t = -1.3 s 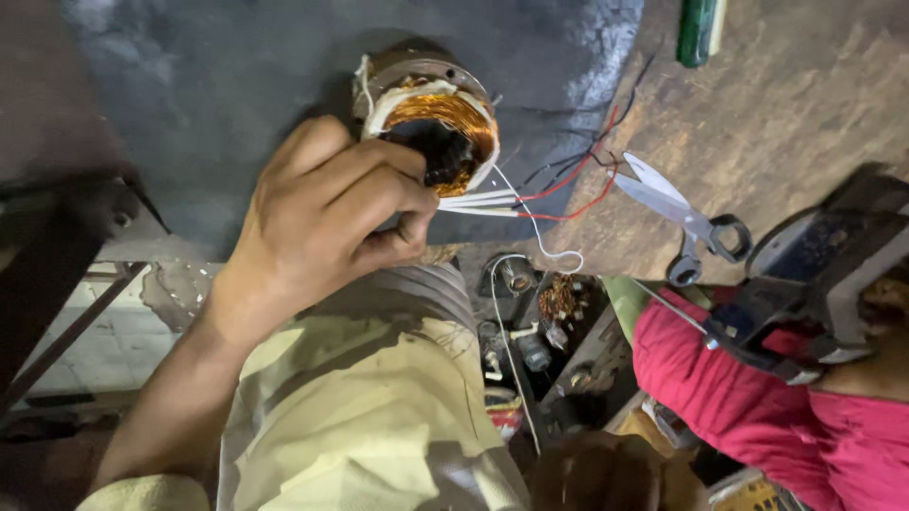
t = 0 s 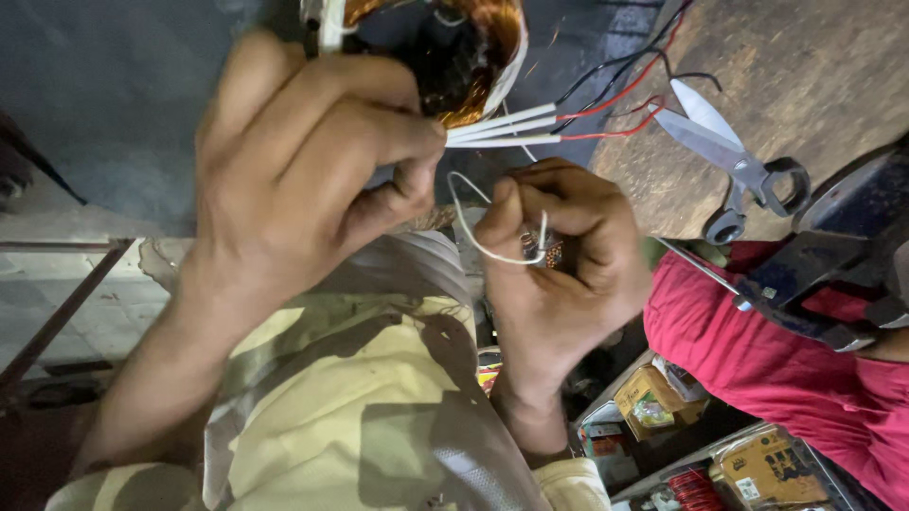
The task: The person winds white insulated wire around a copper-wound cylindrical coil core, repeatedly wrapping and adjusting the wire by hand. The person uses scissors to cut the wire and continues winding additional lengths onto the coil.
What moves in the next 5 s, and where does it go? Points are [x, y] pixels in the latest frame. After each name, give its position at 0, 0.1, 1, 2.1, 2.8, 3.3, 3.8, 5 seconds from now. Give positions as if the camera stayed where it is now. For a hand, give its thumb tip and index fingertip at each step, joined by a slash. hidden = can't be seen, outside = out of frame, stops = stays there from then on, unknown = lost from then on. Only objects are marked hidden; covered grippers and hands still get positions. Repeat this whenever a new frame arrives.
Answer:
copper-wound stator coil with lead wires: [419, 45] [421, 43] [447, 69] [413, 9] outside outside outside [523, 82]
white binding cord: [490, 253] [485, 251] [543, 285] [589, 250] [578, 248] [490, 241] [602, 247] [504, 211]
left hand: [417, 161]/[409, 133] [434, 161]/[420, 126] [433, 167]/[450, 141] [440, 105]/[399, 57] [460, 120]/[407, 64] [448, 155]/[419, 97] [440, 169]/[415, 117] [499, 174]/[501, 172]
right hand: [501, 189]/[530, 215] [500, 189]/[529, 218] [542, 247]/[566, 241] [554, 170]/[590, 184] [552, 151]/[597, 165] [474, 161]/[513, 172] [468, 131]/[511, 126] [561, 165]/[601, 140]

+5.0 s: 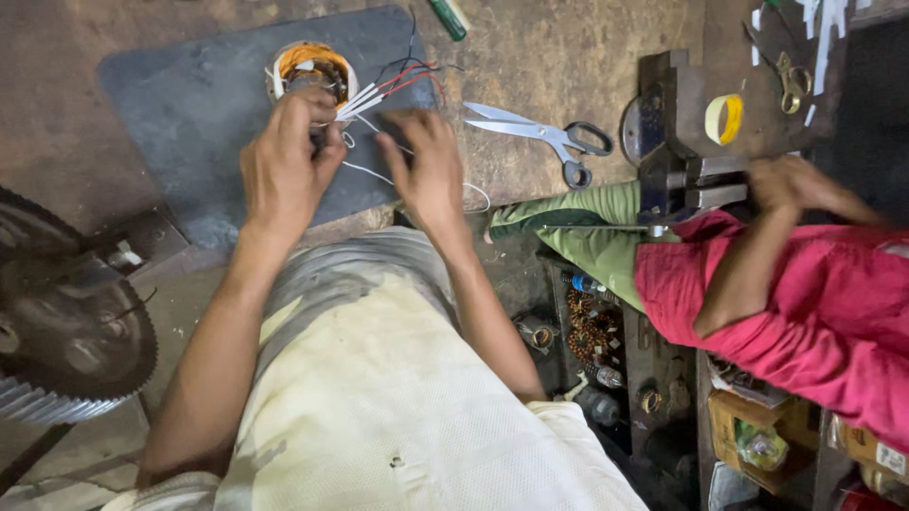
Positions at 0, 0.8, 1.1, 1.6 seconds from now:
white binding cord: [372, 173] [396, 164] [445, 223] [343, 138]
right hand: [381, 138]/[387, 119] [433, 153]/[419, 157] [451, 191]/[436, 196] [344, 100]/[339, 84]

